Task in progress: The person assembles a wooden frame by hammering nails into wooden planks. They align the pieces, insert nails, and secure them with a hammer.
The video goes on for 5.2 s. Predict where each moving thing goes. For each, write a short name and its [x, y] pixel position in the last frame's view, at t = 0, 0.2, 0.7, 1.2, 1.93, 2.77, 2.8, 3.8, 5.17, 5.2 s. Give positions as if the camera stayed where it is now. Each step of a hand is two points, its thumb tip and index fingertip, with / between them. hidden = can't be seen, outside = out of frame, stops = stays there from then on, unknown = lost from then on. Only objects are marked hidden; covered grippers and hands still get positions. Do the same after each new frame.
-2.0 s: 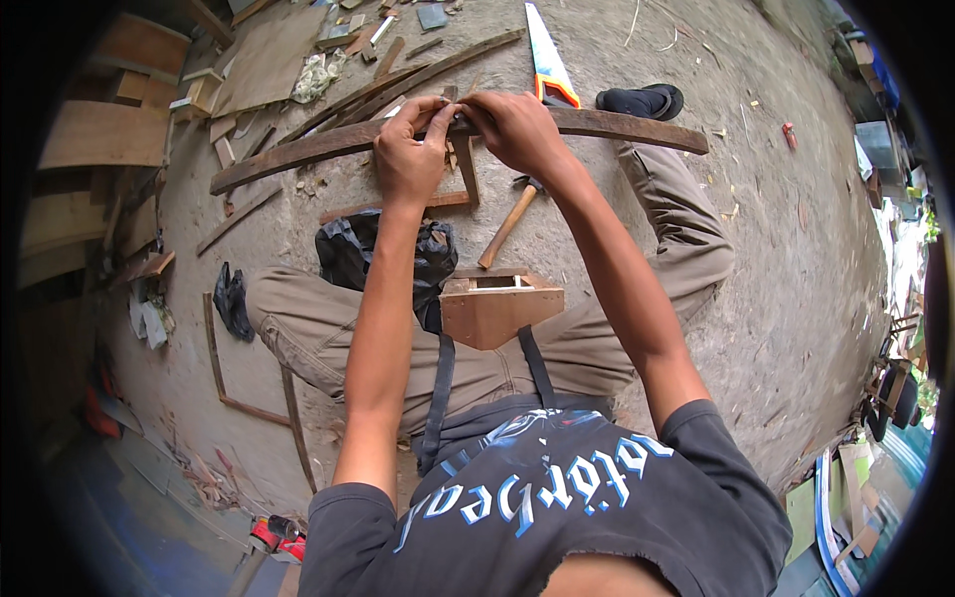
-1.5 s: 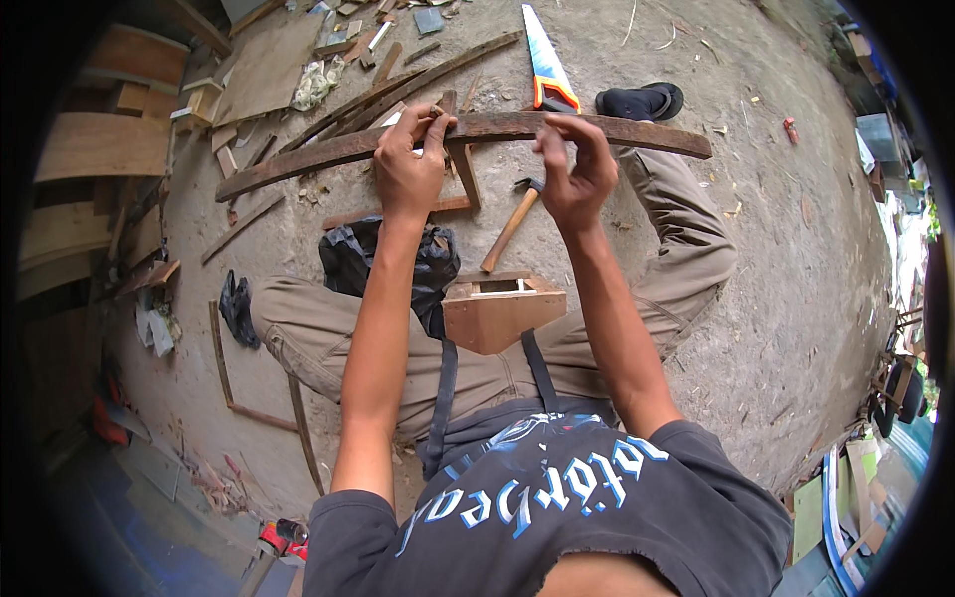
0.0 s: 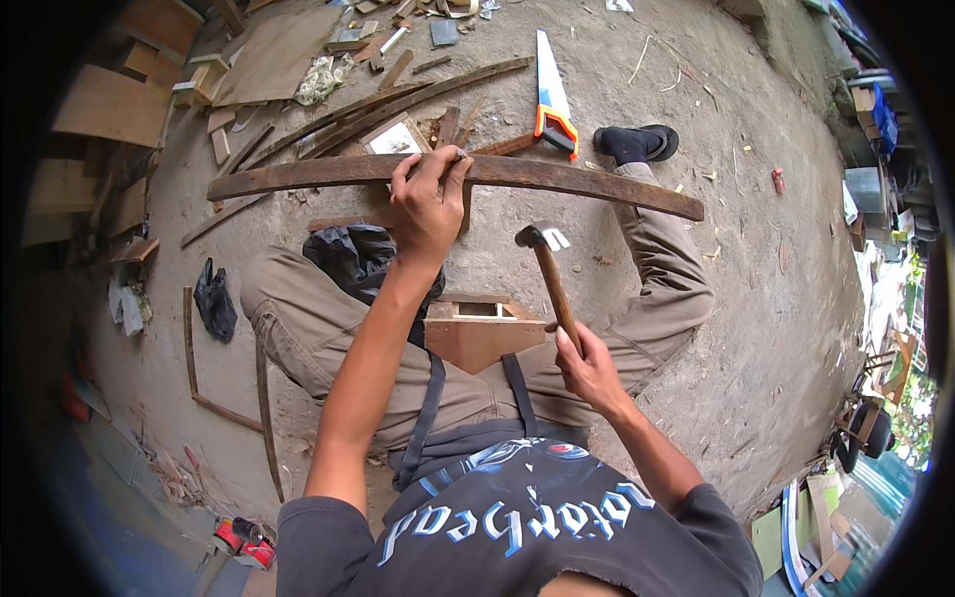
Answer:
claw hammer with wooden handle: [554, 284] [568, 242] [556, 173] [534, 184] [556, 177] [557, 176] [556, 175] [555, 165] [506, 102] [503, 103]
right hand: [558, 327]/[545, 327] [570, 325]/[557, 307] [560, 269]/[549, 250] [545, 280]/[538, 261] [559, 286]/[551, 260] [551, 225]/[554, 238] [550, 223]/[554, 236] [549, 213]/[552, 223] [541, 152]/[551, 137] [540, 152]/[550, 138]

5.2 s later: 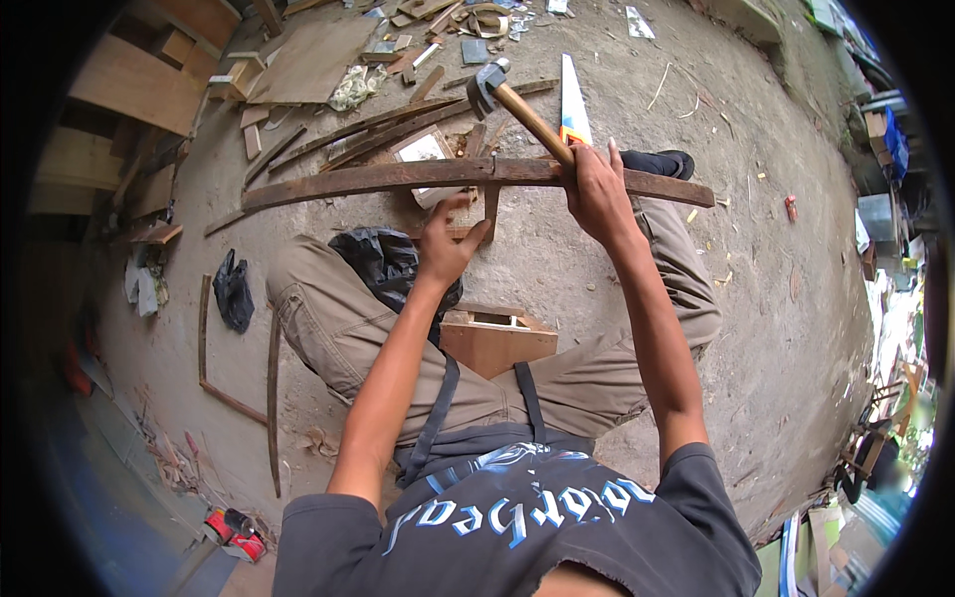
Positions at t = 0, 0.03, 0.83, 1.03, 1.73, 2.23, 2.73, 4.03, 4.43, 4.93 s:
claw hammer with wooden handle: [531, 119] [529, 119] [533, 128] [529, 125] [531, 127] [592, 68] [625, 196] [679, 194] [685, 189] [691, 180]
dark wooden frame: [489, 173] [486, 174] [492, 175] [491, 177] [492, 180] [439, 102] [354, 104] [445, 90] stops
left hand: [484, 217]/[467, 209] [489, 211]/[473, 199] [516, 196]/[509, 182] [516, 198]/[507, 186] [518, 199]/[510, 185] [444, 119]/[448, 115] [239, 103]/[271, 82] [313, 84]/[352, 83] [325, 86]/[346, 87] [330, 89]/[336, 79]
right hand: [562, 168]/[572, 155] [561, 169]/[571, 156] [560, 176]/[575, 171] [561, 172]/[577, 167] [562, 173]/[577, 169] [608, 131]/[618, 109] [585, 194]/[567, 187] [625, 192]/[635, 168] [630, 187]/[637, 164] [635, 184]/[637, 165]

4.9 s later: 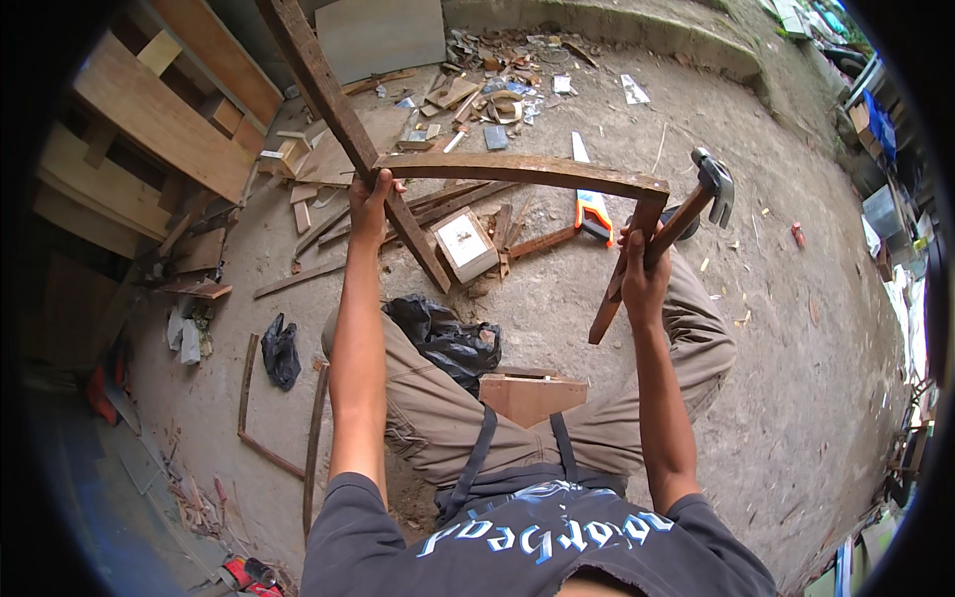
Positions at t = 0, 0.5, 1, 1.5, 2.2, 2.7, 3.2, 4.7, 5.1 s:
claw hammer with wooden handle: [679, 221] [666, 223] [632, 233] [643, 289] [659, 338] [624, 276] [594, 262] [608, 236] [600, 282]
dark wooden frame: [477, 167] [484, 173] [480, 130] [544, 151] [538, 246] stops
metal nail: hidden hidden [361, 96] [484, 87] [554, 238] [550, 233] [556, 239] stops
left hand: [383, 171]/[385, 162] [377, 177]/[380, 180] [439, 118]/[418, 118] [538, 144]/[512, 121] [555, 263]/[548, 235] [553, 255]/[539, 232] [554, 258]/[544, 234] [527, 255]/[526, 248] [532, 254]/[525, 248]
right hand: [633, 234]/[633, 218] [627, 236]/[623, 226] [610, 235]/[605, 224] [631, 279]/[626, 277] [642, 332]/[638, 330] [621, 306]/[601, 301] [598, 286]/[586, 299] [623, 279]/[602, 283] [605, 315]/[607, 323]

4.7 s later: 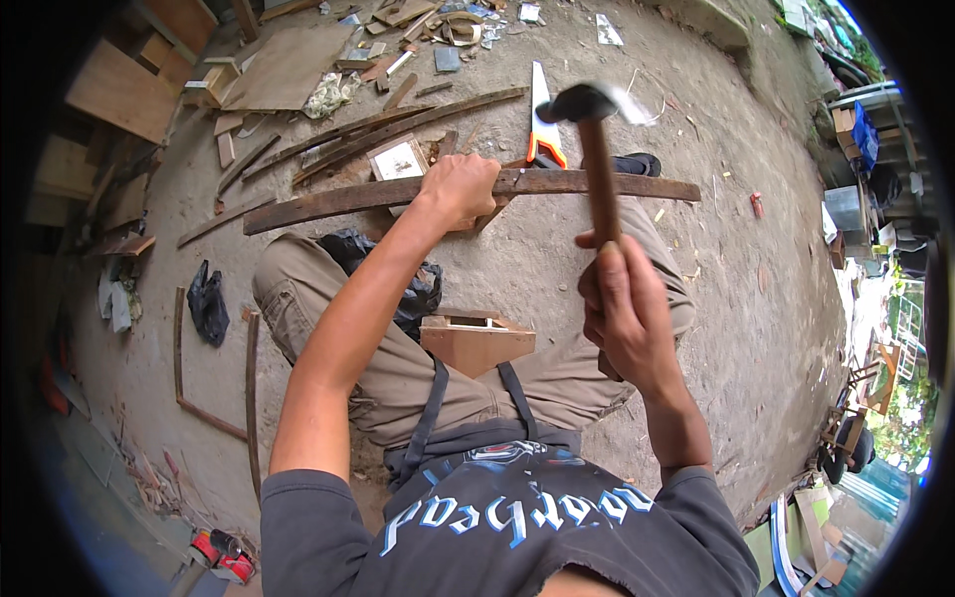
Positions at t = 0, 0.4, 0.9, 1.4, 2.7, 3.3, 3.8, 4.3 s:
claw hammer with wooden handle: [600, 194] [571, 236] [730, 171] [572, 258] [554, 341] [567, 290] [657, 117] [728, 117]
dark wooden frame: [492, 182] [496, 179] [496, 183] [499, 178] [503, 180] [452, 101] [353, 23] [368, 44]
left hand: [481, 192]/[480, 183] [487, 191]/[479, 184] [488, 195]/[478, 186] [478, 186]/[477, 182] [481, 188]/[481, 184] [408, 115]/[398, 102] [244, 88]/[218, 99] [258, 83]/[250, 92]
right hand: [615, 250]/[584, 246] [574, 275]/[573, 282] [653, 254]/[632, 217] [581, 304]/[585, 294] [553, 359]/[559, 361] [549, 302]/[553, 311] [594, 134]/[630, 118] [659, 167]/[679, 143]

